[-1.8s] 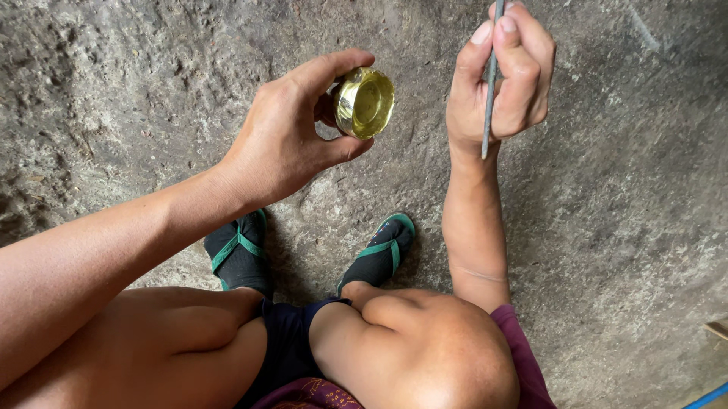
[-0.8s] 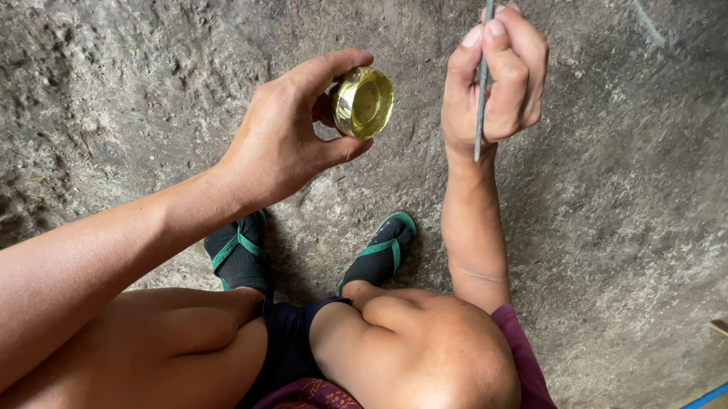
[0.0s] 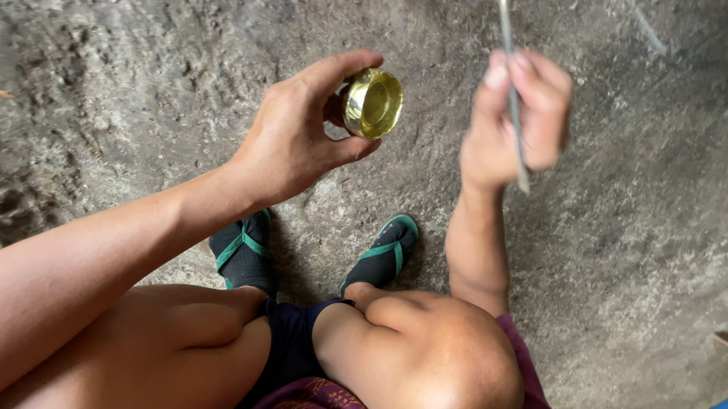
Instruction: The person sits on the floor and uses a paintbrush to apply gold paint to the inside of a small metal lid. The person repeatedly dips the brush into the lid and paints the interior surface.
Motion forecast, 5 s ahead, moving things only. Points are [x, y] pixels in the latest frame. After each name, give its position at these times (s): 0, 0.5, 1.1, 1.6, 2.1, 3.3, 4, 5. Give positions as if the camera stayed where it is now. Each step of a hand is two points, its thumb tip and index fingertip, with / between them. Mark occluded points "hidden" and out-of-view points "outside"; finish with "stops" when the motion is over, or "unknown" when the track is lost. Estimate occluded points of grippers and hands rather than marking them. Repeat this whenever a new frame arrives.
small gold metal paint lid: [372, 103] [378, 104] [380, 101] [364, 93] [352, 95] [354, 99] [358, 98] [363, 101]
thin gray-handled paintbrush: [512, 82] [482, 183] [517, 143] [541, 95] [498, 50] [498, 48] [489, 45] [502, 51]
left hand: [374, 140]/[374, 55] [377, 140]/[380, 56] [380, 137]/[382, 51] [371, 134]/[369, 43] [359, 136]/[355, 48] [362, 138]/[357, 52] [364, 138]/[361, 52] [371, 140]/[370, 57]
right hand: [504, 63]/[514, 65] [446, 155]/[468, 151] [510, 135]/[515, 135] [538, 104]/[550, 97] [489, 38]/[506, 40] [491, 29]/[505, 34] [487, 31]/[495, 37] [491, 35]/[508, 36]

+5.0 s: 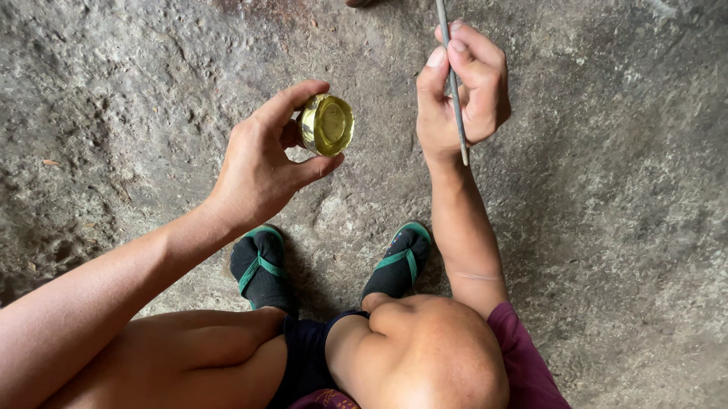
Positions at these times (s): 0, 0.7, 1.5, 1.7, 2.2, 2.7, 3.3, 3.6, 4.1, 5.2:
thin gray-handled paintbrush: [449, 57] [442, 50] [450, 54] [456, 51] [472, 97] [429, 186] [463, 140] [470, 126] [470, 62] [454, 49]
left hand: [341, 160]/[326, 84] [336, 160]/[321, 85] [339, 162]/[324, 85] [338, 163]/[325, 87] [338, 158]/[322, 81] [340, 159]/[321, 84] [342, 160]/[323, 84] [337, 154]/[313, 73] [330, 157]/[309, 80] [329, 159]/[310, 82]
right hand: [437, 44]/[450, 42] [433, 43]/[444, 41] [437, 39]/[450, 39] [447, 38]/[457, 40] [469, 107]/[491, 97] [396, 165]/[414, 162] [450, 137]/[458, 135] [476, 120]/[477, 122] [461, 52]/[474, 53] [440, 36]/[451, 37]

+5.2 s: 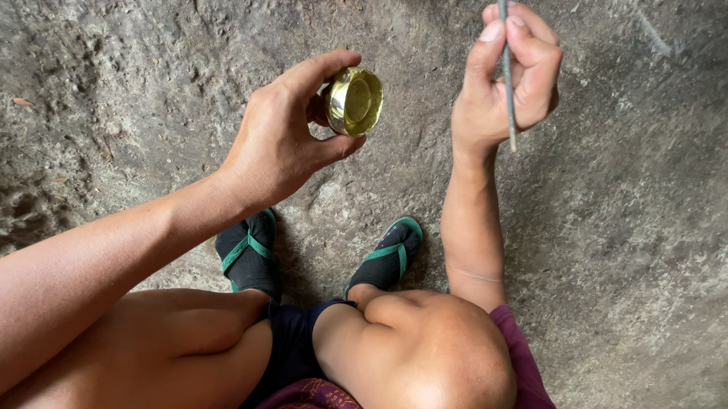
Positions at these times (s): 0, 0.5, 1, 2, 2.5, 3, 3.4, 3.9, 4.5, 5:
small gold metal paint lid: [355, 101] [356, 102] [355, 104] [358, 101] [370, 111] [371, 115] [368, 106] [362, 102] stops
thin gray-handled paintbrush: [505, 43] [499, 47] [505, 44] [522, 92] [489, 171] [515, 153] [520, 127] [556, 49] [549, 33] [505, 46]
left hand: [360, 138]/[356, 53] [361, 139]/[357, 56] [360, 139]/[356, 56] [362, 137]/[357, 54] [372, 145]/[372, 65] [373, 148]/[376, 68] [374, 144]/[371, 55] [368, 140]/[365, 53] stops
right hand: [494, 28]/[505, 31] [490, 26]/[502, 33] [498, 16]/[503, 32] [516, 95]/[530, 93] [448, 152]/[467, 147] [482, 148]/[495, 143] [528, 128]/[528, 122] [550, 38]/[557, 39] [540, 21]/[546, 20] [494, 31]/[508, 29]

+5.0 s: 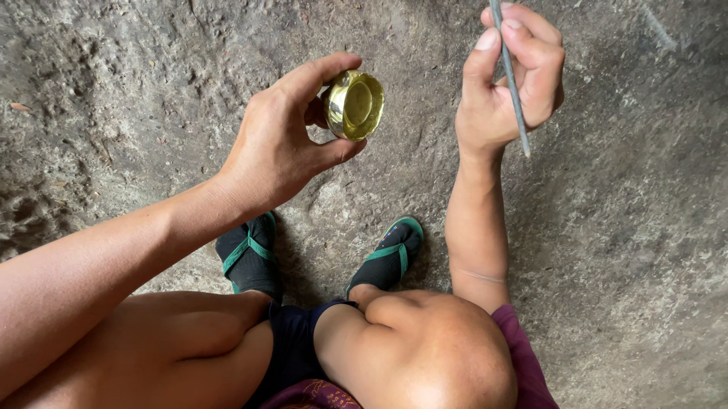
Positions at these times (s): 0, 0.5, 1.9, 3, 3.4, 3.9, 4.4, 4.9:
small gold metal paint lid: [355, 105] [356, 107] [359, 110] [361, 112] [356, 111] [354, 110] [356, 111] [382, 117]
thin gray-handled paintbrush: [504, 48] [499, 46] [571, 17] [575, 33] [544, 57] [507, 47] [493, 52] [542, 121]
left hand: [361, 143]/[356, 58] [361, 144]/[356, 60] [362, 147]/[359, 63] [365, 146]/[361, 63] [361, 147]/[358, 65] [359, 149]/[356, 64] [361, 149]/[359, 64] [379, 158]/[382, 75]
right hand: [493, 32]/[507, 30] [488, 23]/[503, 21] outside/[558, 6] outside/[555, 7] [535, 42]/[541, 41] [495, 32]/[507, 30] [484, 34]/[495, 36] [527, 126]/[544, 120]

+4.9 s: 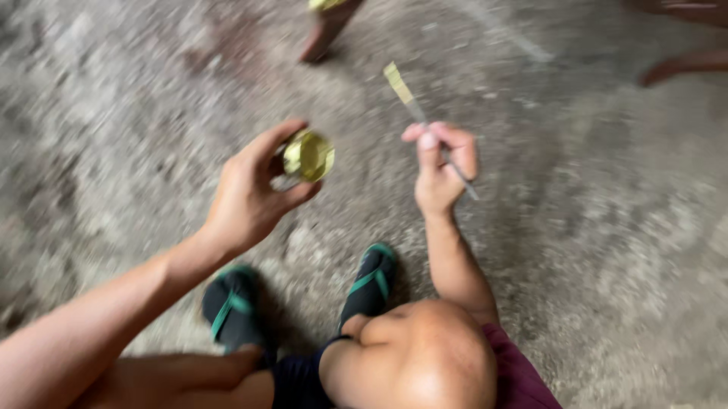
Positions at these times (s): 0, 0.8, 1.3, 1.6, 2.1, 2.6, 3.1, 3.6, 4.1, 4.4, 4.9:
small gold metal paint lid: [308, 156] [311, 171] [329, 157] [326, 165] [314, 171] [311, 170] [301, 162] [285, 165] [270, 167] stops
thin gray-handled paintbrush: [431, 132] [481, 178] [477, 184] [438, 204] [410, 206] [418, 177] [424, 152] [406, 98] [381, 89] [383, 88] [377, 91]
left hand: [314, 186]/[300, 126] [325, 204]/[302, 140] [343, 191]/[321, 128] [339, 196]/[318, 131] [325, 200]/[305, 138] [320, 200]/[299, 136] [315, 196]/[292, 128] [301, 194]/[276, 132] [288, 194]/[264, 139] stops
right hand: [423, 138]/[432, 131] [459, 183]/[468, 165] [454, 180]/[464, 166] [407, 195]/[423, 186] [375, 193]/[389, 189] [391, 173]/[403, 168] [427, 147]/[426, 149] [406, 106]/[417, 101] [374, 81]/[384, 80] [373, 76]/[383, 74] [369, 81]/[380, 78]

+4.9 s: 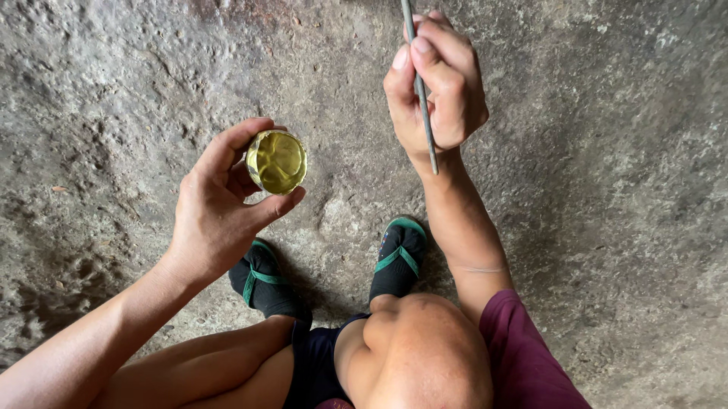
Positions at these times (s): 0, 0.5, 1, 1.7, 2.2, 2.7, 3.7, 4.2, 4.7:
small gold metal paint lid: [276, 161] [272, 161] [271, 160] [274, 160] [281, 161] [280, 167] [286, 178] [285, 179] [279, 179]
thin gray-handled paintbrush: [416, 61] [416, 63] [410, 60] [405, 61] [418, 67] [400, 55] [481, 36] [525, 27] [475, 59]
left hand: [296, 194]/[270, 124] [295, 195]/[267, 125] [294, 193]/[266, 123] [294, 192]/[268, 122] [300, 195]/[275, 123] [300, 201]/[274, 129] [306, 212]/[277, 135] stops
right hand: [406, 44]/[421, 41] [404, 51]/[418, 50] [396, 47]/[411, 45] [395, 51]/[409, 47] [406, 57]/[420, 54] [391, 42]/[397, 43] [462, 9]/[471, 16] [487, 6]/outside [465, 42]/[469, 47]

